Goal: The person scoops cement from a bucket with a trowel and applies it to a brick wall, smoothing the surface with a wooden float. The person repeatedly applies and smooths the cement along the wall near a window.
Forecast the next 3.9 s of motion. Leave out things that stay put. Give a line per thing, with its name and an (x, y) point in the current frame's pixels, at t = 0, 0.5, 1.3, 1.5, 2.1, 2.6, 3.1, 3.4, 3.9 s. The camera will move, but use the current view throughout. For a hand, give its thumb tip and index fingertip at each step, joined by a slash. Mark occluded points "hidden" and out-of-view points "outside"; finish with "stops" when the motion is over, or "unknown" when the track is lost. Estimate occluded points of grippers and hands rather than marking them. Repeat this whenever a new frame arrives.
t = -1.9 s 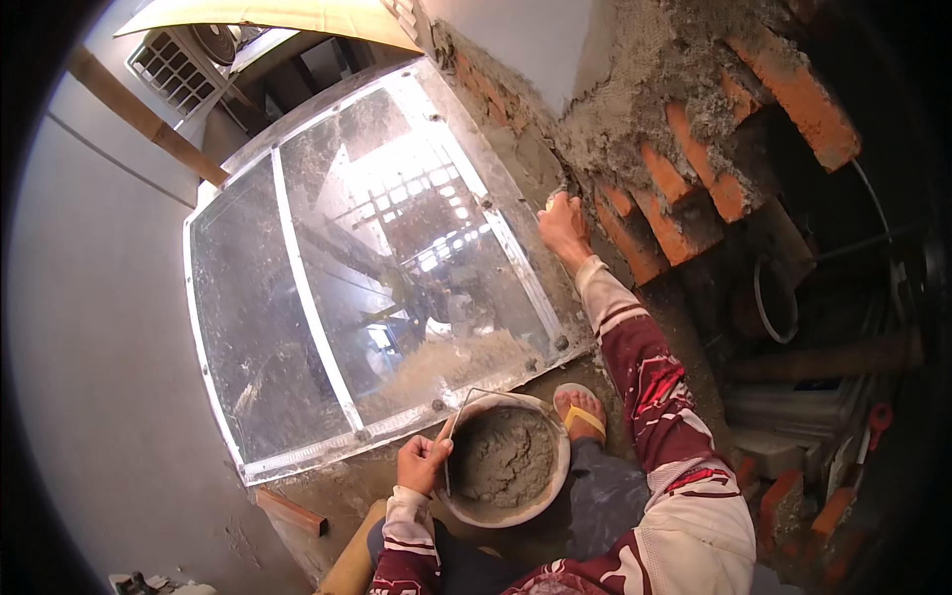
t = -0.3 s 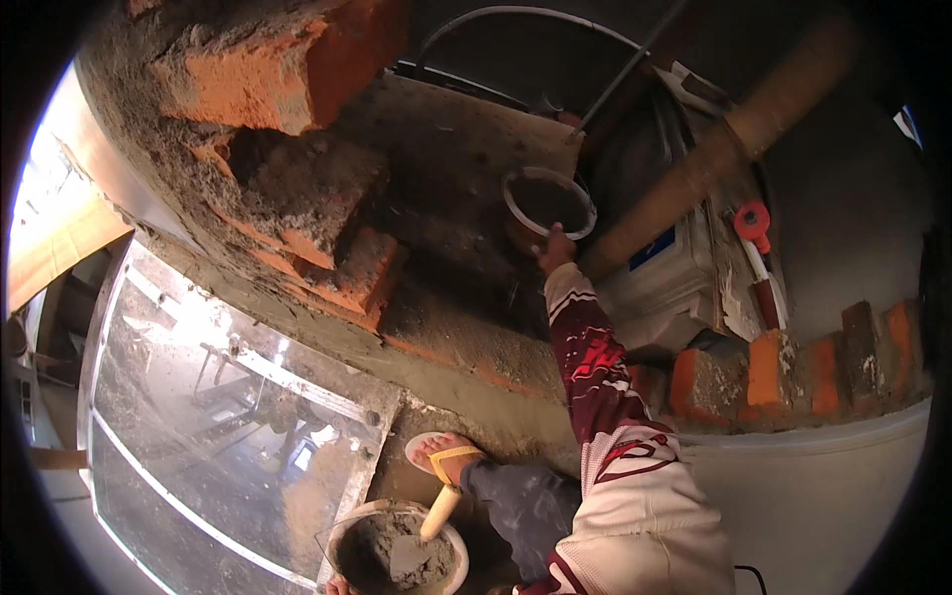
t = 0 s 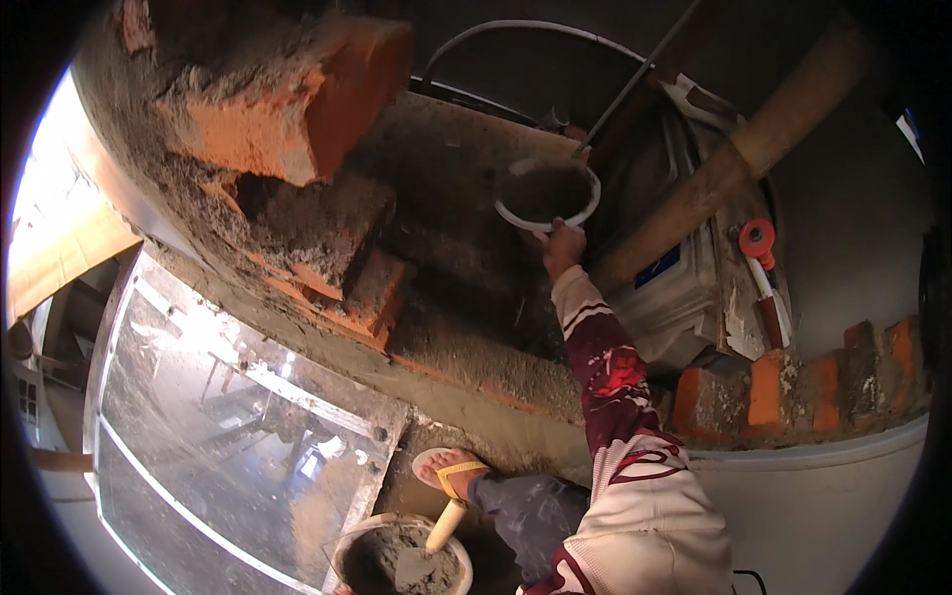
dark bucket with pale rim: (547, 196) (718, 79) hidden hidden hidden hidden hidden hidden hidden
left hand: (350, 570)/(355, 581) (349, 549)/(352, 561) (356, 581)/(358, 583) (351, 586)/(343, 586) outside outside (243, 568)/(240, 558) unknown
right hand: (558, 212)/(561, 209) (666, 90)/(678, 89) (523, 227)/(542, 190) (463, 343)/(466, 297) outside/(490, 567) (539, 590)/(539, 553) (512, 567)/(519, 539) (501, 555)/(501, 528) (563, 208)/(566, 202)

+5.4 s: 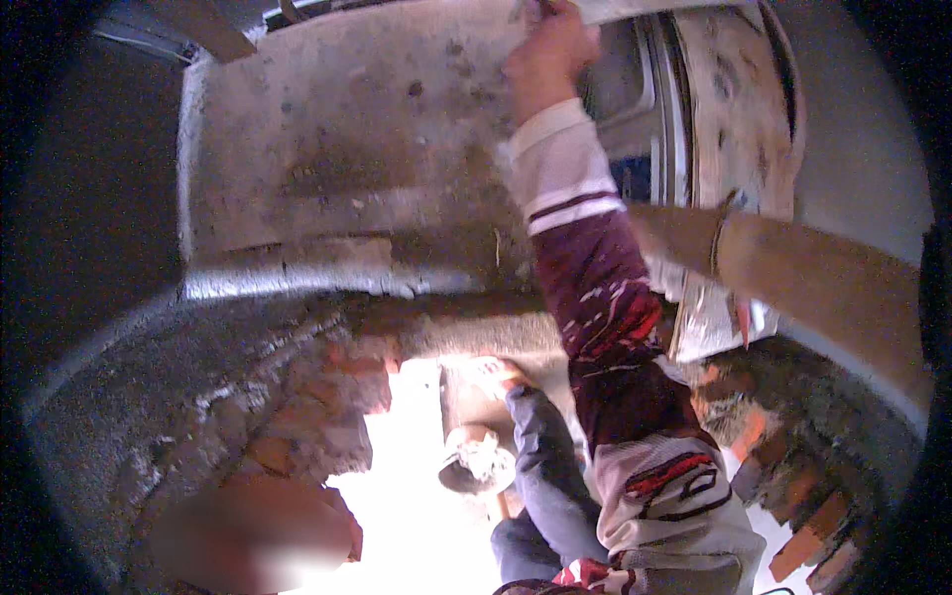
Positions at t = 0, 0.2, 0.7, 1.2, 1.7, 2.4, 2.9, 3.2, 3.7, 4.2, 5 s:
rectangular wooden float: (595, 7) (540, 141) (505, 372) (519, 477) (503, 515) (511, 553) (532, 543) (552, 533) (548, 520) (553, 531) (572, 545)
left hand: outside outside outside (515, 533)/(487, 512) (518, 539)/(516, 530) (535, 562)/(536, 561) (553, 554)/(558, 552) (563, 546)/(568, 540) (555, 531)/(560, 526) (544, 540)/(554, 532) (574, 560)/(584, 542)
right hand: (561, 1)/outside (519, 144)/(533, 122) (517, 441)/(516, 419) (579, 541)/(574, 529) (599, 570)/(599, 558) (440, 478)/(415, 462) (497, 495)/(501, 484) (497, 497)/(501, 483) (506, 482)/(508, 474) (479, 436)/(454, 427) (512, 458)/(502, 451)

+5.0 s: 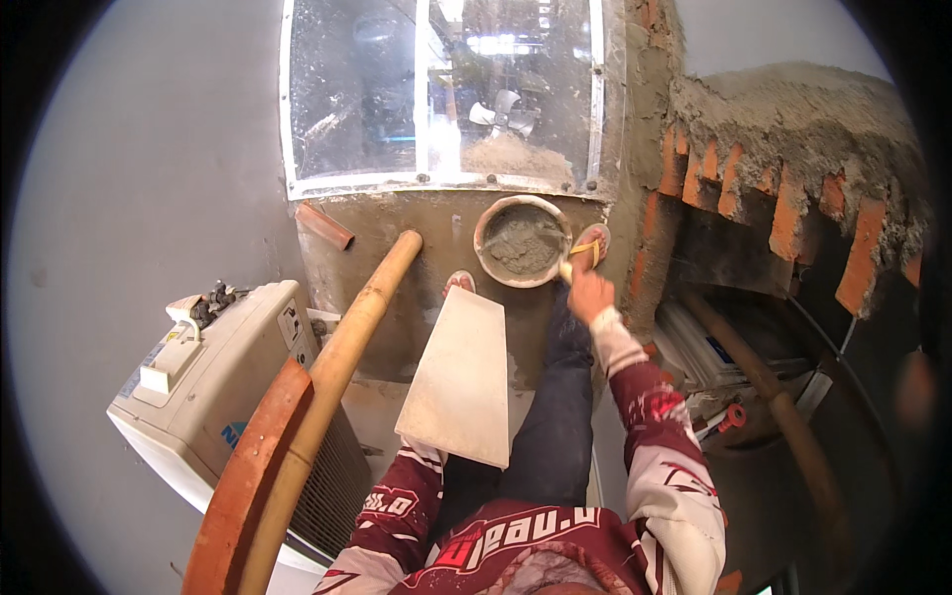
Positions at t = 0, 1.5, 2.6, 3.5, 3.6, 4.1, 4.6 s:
steel trowel with pale wooden handle: (564, 262) (534, 310) (538, 372) (556, 316) (556, 313) (561, 308) (564, 295)
rectangular wooden float: (461, 375) (440, 343) (479, 357) (418, 370) (409, 371) (392, 355) (402, 366)
left hand: (448, 387)/(460, 385) (458, 348)/(493, 341) (469, 341)/(466, 347) (409, 389)/(423, 385) (410, 388)/(423, 383) (388, 375)/(393, 369) (389, 376)/(381, 379)
right hand: (574, 285)/(578, 273) (519, 349)/(534, 337) (539, 410)/(548, 384) (554, 358)/(562, 340) (557, 355)/(564, 338) (569, 350)/(575, 331) (567, 332)/(577, 318)

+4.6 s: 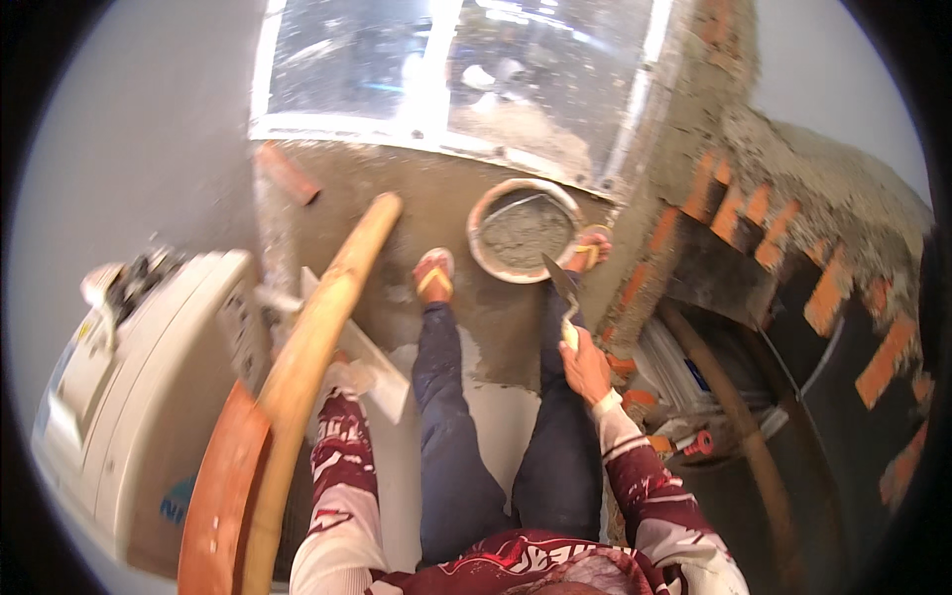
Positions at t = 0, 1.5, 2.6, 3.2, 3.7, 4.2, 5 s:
cement bucket with wire handle: (525, 231) (525, 231) (526, 232) (536, 239) stops
steel trowel with pale wooden handle: (573, 306) (526, 324) (565, 245) (520, 275) (552, 282) (566, 289) (531, 273)
rectangular wooden float: (359, 350) (385, 264) stops
left hand: (341, 358)/(332, 360) (443, 380)/(414, 357) (480, 228)/(464, 224) (489, 240)/(472, 242) (495, 238)/(471, 242) (505, 236)/(483, 233) (499, 236)/(478, 232)
right hand: (565, 345)/(577, 330) (505, 359)/(524, 340) (557, 269)/(564, 259) (527, 289)/(513, 283) (558, 306)/(539, 308) (558, 309)/(570, 300) (530, 287)/(531, 290)

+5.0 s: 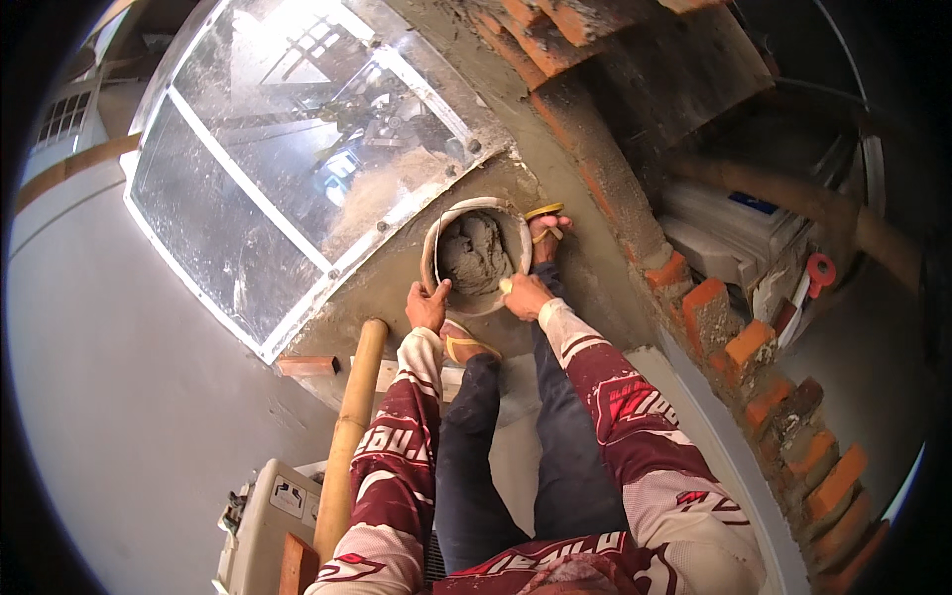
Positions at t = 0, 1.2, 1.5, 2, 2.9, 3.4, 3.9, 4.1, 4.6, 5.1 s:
cement bucket with wire handle: (476, 254) (471, 259) (476, 253) (475, 255) (455, 261) stops
steel trowel with pale wooden handle: (498, 283) (506, 305) (499, 291) (497, 289) (516, 253) (576, 230) (643, 329) (653, 331) (539, 173) (534, 151)
left hand: (446, 282)/(432, 295) (431, 275)/(422, 293) (436, 269)/(425, 288) (437, 272)/(424, 290) (406, 280)/(409, 296) (408, 281)/(409, 292) (417, 301)/(404, 309) (417, 312)/(402, 317) (391, 313)/(381, 307) (426, 326)/(417, 315)
right hand: (506, 295)/(515, 294) (525, 319)/(534, 307) (520, 309)/(528, 303) (507, 299)/(520, 290) (530, 265)/(539, 269) (599, 242)/(595, 259) (632, 359)/(648, 344) (641, 354)/(653, 335) (539, 195)/(548, 186) (532, 173)/(542, 162)

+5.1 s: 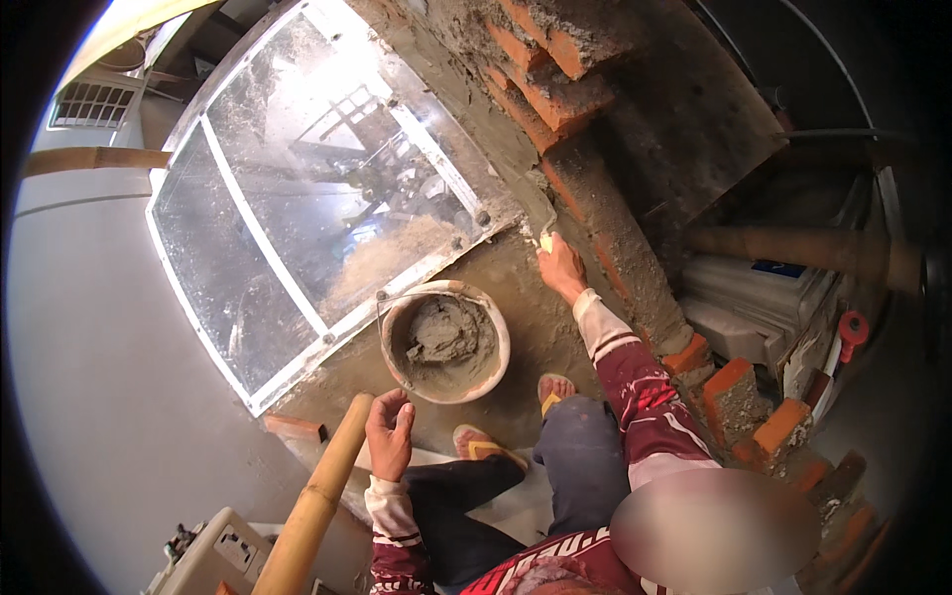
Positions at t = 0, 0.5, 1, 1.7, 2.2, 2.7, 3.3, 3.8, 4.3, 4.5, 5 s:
cement bucket with wire handle: (445, 342) (445, 342) (445, 342) (445, 342) (445, 342) (451, 336) (469, 332) (478, 328) (483, 333) stops
steel trowel with pale wooden handle: (546, 226) (575, 226) (532, 210) (521, 181) (501, 169) (520, 238) (499, 326) (522, 348) (521, 351) (523, 357) (548, 335)
left hand: (409, 405)/(402, 393) (369, 352)/(358, 341) (367, 338)/(356, 329) (381, 339)/(367, 328) (382, 363)/(366, 351) (395, 330)/(379, 334) (422, 315)/(414, 337) (433, 309)/(422, 335) (442, 312)/(428, 335) (435, 311)/(423, 335) (446, 312)/(431, 335)
right hand: (542, 250)/(554, 239) (561, 256)/(573, 237) (530, 229)/(542, 216) (516, 204)/(528, 189) (498, 188)/(511, 174) (541, 274)/(539, 250) (525, 333)/(533, 325) (538, 360)/(540, 345) (543, 354)/(552, 343) (544, 363)/(545, 353) (569, 346)/(576, 329)

